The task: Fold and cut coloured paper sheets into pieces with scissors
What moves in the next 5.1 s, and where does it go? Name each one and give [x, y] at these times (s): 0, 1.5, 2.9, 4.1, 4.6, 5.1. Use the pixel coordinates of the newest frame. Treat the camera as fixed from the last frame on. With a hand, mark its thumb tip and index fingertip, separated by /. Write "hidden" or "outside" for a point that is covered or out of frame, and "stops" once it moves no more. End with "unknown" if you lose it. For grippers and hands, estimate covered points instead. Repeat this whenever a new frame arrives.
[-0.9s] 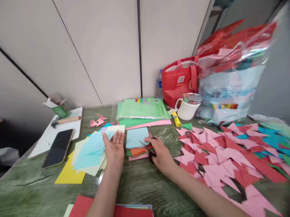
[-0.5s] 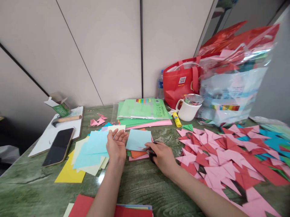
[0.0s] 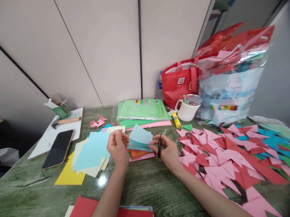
black-handled scissors: [159, 145] [172, 140] [173, 143] [170, 148] [159, 155] [159, 157]
creased light blue paper sheet: [140, 139] [146, 134] [149, 130] [134, 126] [143, 129] [139, 129]
left hand: [120, 132]/[123, 133] [148, 141]/[156, 140] [151, 144]/[155, 140] [134, 132]/[129, 125] [145, 137]/[142, 130] unknown
right hand: [150, 146]/[154, 139] [160, 141]/[166, 133] [161, 141]/[167, 135] [161, 143]/[166, 136] [153, 152]/[152, 143] [154, 152]/[152, 143]

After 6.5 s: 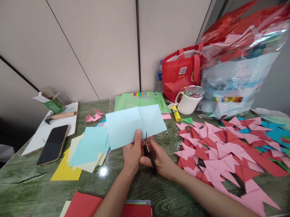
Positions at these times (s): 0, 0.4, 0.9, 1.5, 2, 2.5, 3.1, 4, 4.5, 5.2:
right hand: [141, 160]/[141, 148] [140, 164]/[142, 150] [140, 164]/[142, 150] [141, 165]/[140, 148] [140, 164]/[140, 149] [140, 163]/[140, 152] [140, 161]/[142, 154] [141, 159]/[142, 152] [141, 158]/[144, 152] [141, 156]/[145, 153]

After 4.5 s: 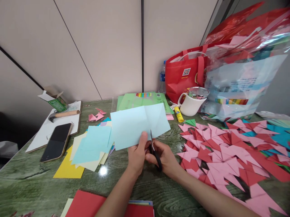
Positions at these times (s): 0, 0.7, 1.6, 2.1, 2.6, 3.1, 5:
black-handled scissors: [153, 149] [154, 149] [156, 148] [156, 147] [156, 146] [158, 146] [174, 137]
creased light blue paper sheet: [140, 125] [140, 125] [143, 126] [143, 125] [143, 125] [145, 126] [129, 124]
left hand: [145, 133]/[149, 134] [145, 134]/[150, 135] [147, 135]/[149, 131] [148, 135]/[151, 139] [148, 135]/[153, 141] [150, 137]/[150, 133] [128, 127]/[126, 130]
right hand: [145, 157]/[147, 152] [144, 155]/[148, 153] [146, 156]/[151, 149] [145, 153]/[153, 152] [145, 152]/[151, 152] [147, 153]/[149, 146] [163, 136]/[164, 132]

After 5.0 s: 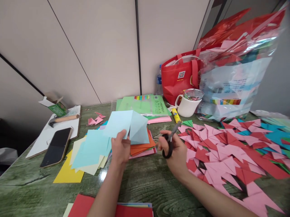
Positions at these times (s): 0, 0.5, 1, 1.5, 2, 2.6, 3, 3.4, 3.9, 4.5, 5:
black-handled scissors: [170, 138] [163, 137] [166, 138] [163, 140] [148, 152] [152, 150] stops
creased light blue paper sheet: [127, 127] [141, 147] [145, 128] [142, 121] [129, 122] [136, 125] stops
right hand: [160, 138]/[161, 134] [154, 137]/[154, 137] [160, 134]/[161, 132] [152, 141]/[155, 138] [142, 164]/[141, 156] [145, 157]/[143, 151] [144, 158]/[143, 150] [144, 158]/[142, 149] [144, 157]/[143, 150] [144, 155]/[144, 150] [143, 154]/[145, 153]

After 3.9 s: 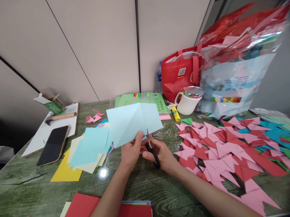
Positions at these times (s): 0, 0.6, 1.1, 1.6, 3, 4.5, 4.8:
left hand: [141, 132]/[142, 132] [141, 133]/[141, 133] [140, 133]/[140, 131] [137, 131]/[134, 128] [139, 133]/[136, 129] stops
right hand: [143, 155]/[141, 148] [143, 153]/[143, 149] [142, 152]/[144, 151] [142, 152]/[143, 149] [143, 150]/[144, 148] [144, 149]/[148, 147] [144, 149]/[147, 146]

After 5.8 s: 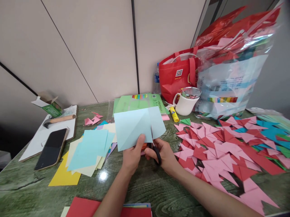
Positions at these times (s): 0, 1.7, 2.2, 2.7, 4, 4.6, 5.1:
black-handled scissors: [154, 146] [154, 141] [151, 145] [150, 145] [163, 137] stops
creased light blue paper sheet: [140, 127] [140, 127] [137, 125] [83, 143] [86, 148] stops
folded light blue paper sheet: hidden hidden hidden [135, 134] [138, 133] [137, 133] [138, 146]
left hand: [141, 136]/[140, 132] [143, 134]/[147, 135] [133, 131]/[130, 131] [95, 138]/[91, 140] [140, 143]/[136, 130] [140, 141]/[138, 133] [128, 132]/[127, 132]
right hand: [143, 151]/[147, 148] [147, 145]/[151, 155] [144, 147]/[144, 148] [143, 147]/[143, 148] [156, 135]/[155, 136] stops

